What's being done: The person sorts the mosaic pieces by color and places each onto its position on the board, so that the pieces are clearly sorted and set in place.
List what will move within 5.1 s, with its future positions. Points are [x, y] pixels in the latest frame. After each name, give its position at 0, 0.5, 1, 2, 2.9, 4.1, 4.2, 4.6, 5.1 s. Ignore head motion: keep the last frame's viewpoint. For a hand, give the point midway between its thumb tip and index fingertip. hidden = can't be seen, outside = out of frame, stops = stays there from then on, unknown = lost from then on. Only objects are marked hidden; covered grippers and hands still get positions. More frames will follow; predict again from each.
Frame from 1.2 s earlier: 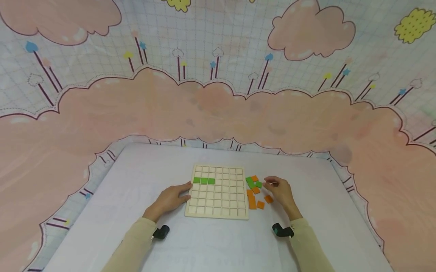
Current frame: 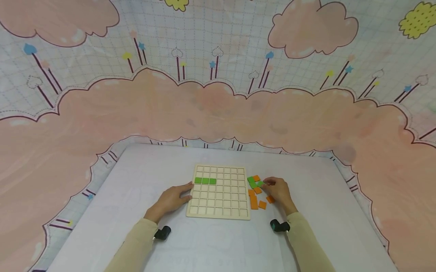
green square tile: [260, 184] [263, 183] [261, 179] [245, 180] [227, 181] [220, 181] stops
right hand: [259, 184] [261, 182] [259, 179] [243, 179] [224, 179] [218, 179] stops

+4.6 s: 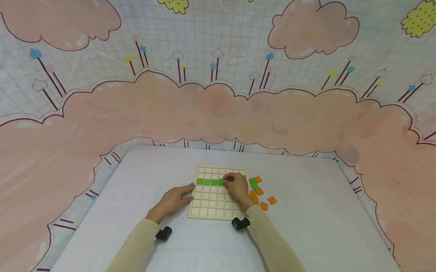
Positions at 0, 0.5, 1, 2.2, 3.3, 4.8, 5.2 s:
right hand: [219, 180] [219, 181] [221, 180] [240, 179] [254, 183] [250, 185] [252, 182]

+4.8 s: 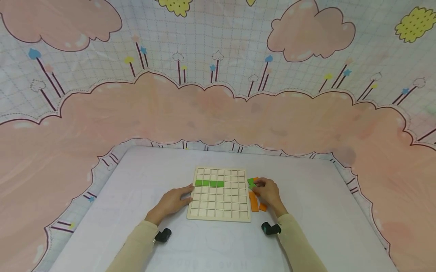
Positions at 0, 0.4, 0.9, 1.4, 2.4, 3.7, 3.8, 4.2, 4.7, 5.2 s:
green square tile: [252, 185] [252, 184] [250, 180] [243, 180] [230, 183] stops
right hand: [249, 186] [251, 183] [247, 179] [240, 179] [227, 180] [224, 180] [224, 180] [225, 179] [230, 175] [242, 172]

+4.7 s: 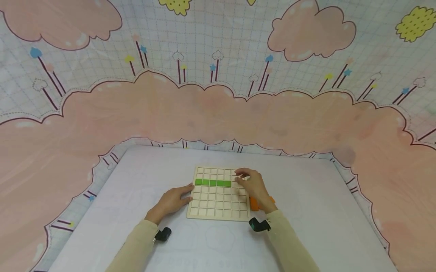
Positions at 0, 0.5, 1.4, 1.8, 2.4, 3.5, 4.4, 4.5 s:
green square tile: [252, 180] [252, 180] [252, 180] [252, 180] [251, 180] [253, 182] [243, 184] [242, 184]
right hand: [231, 175] [242, 173] [250, 176] [250, 178] [248, 179] [251, 181] [241, 182] [240, 182]

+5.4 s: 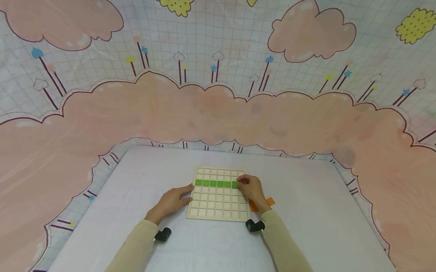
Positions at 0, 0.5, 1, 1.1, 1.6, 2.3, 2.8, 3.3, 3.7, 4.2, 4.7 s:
right hand: [232, 182] [232, 183] [234, 180] [234, 179] [240, 178] [254, 181] [263, 189] [268, 198] stops

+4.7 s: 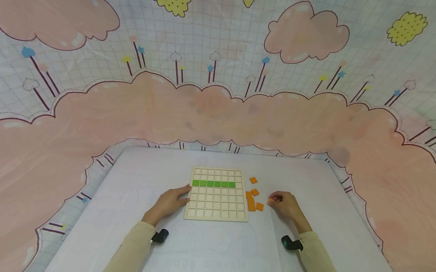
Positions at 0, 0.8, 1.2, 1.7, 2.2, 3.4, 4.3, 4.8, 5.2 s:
orange square tile: [270, 201] [264, 196] [260, 194] [250, 190] [237, 186] [214, 185] [199, 186] [196, 188] [196, 189]
right hand: [265, 201] [259, 194] [254, 192] [244, 188] [232, 184] [208, 183] [195, 185] stops

